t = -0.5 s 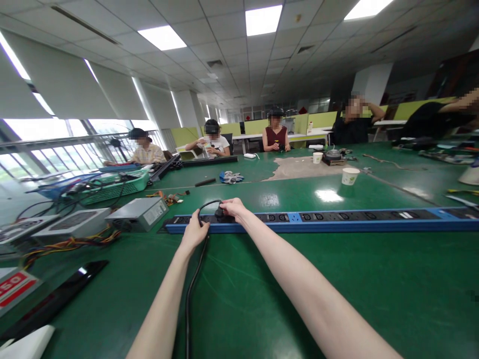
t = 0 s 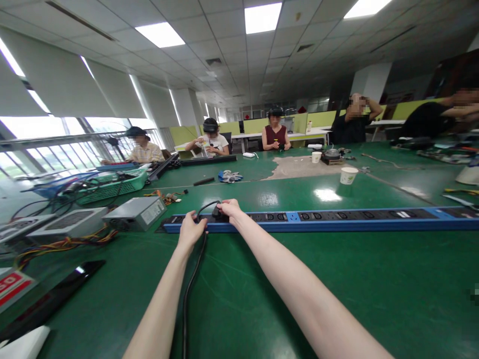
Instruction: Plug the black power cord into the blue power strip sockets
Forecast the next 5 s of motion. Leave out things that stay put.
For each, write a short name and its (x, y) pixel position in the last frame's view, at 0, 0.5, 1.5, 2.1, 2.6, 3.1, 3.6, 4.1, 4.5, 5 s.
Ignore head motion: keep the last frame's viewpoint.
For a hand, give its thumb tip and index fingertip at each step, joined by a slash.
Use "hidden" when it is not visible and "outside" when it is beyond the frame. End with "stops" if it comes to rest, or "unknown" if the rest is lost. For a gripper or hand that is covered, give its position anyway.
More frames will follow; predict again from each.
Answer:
black power cord: (201, 255) (201, 257) (206, 255) (209, 254) (208, 255) (216, 255) (293, 219) (274, 269) (273, 273) (271, 275)
left hand: (206, 219)/(197, 211) (211, 217)/(204, 212) (209, 222)/(205, 211) (211, 222)/(206, 211) (213, 222)/(208, 211) (234, 200)/(232, 192) (301, 231)/(306, 221) (269, 228)/(264, 232) (251, 233)/(252, 215) (251, 234)/(252, 215)
right hand: (217, 207)/(221, 202) (213, 207)/(217, 209) (222, 204)/(226, 205) (222, 207)/(228, 209) (224, 202)/(229, 205) (261, 206)/(261, 199) (285, 194)/(278, 194) (273, 203)/(271, 203) (269, 210)/(268, 209) (268, 209)/(267, 208)

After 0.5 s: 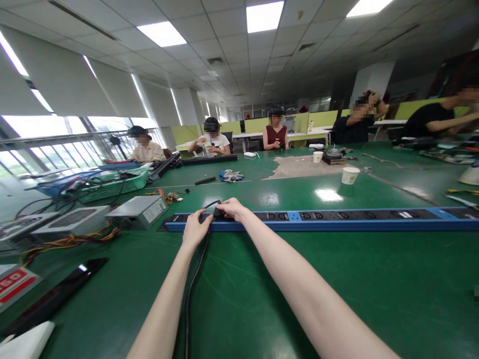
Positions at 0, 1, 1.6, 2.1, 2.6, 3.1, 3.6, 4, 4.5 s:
black power cord: (202, 255) (208, 253) (210, 252) (209, 254) (218, 253) (295, 218) (275, 267) (274, 272) (273, 273)
left hand: (212, 215)/(205, 211) (210, 221)/(207, 209) (212, 221)/(207, 210) (215, 220)/(209, 209) (236, 199)/(234, 191) (303, 230)/(308, 220) (271, 227)/(265, 231) (252, 232)/(253, 214) (252, 233)/(253, 214)
right hand: (215, 206)/(218, 208) (224, 203)/(227, 204) (224, 206)/(229, 208) (226, 201)/(230, 204) (262, 205)/(263, 198) (287, 193)/(279, 193) (274, 203)/(273, 202) (270, 209)/(269, 208) (269, 208)/(269, 207)

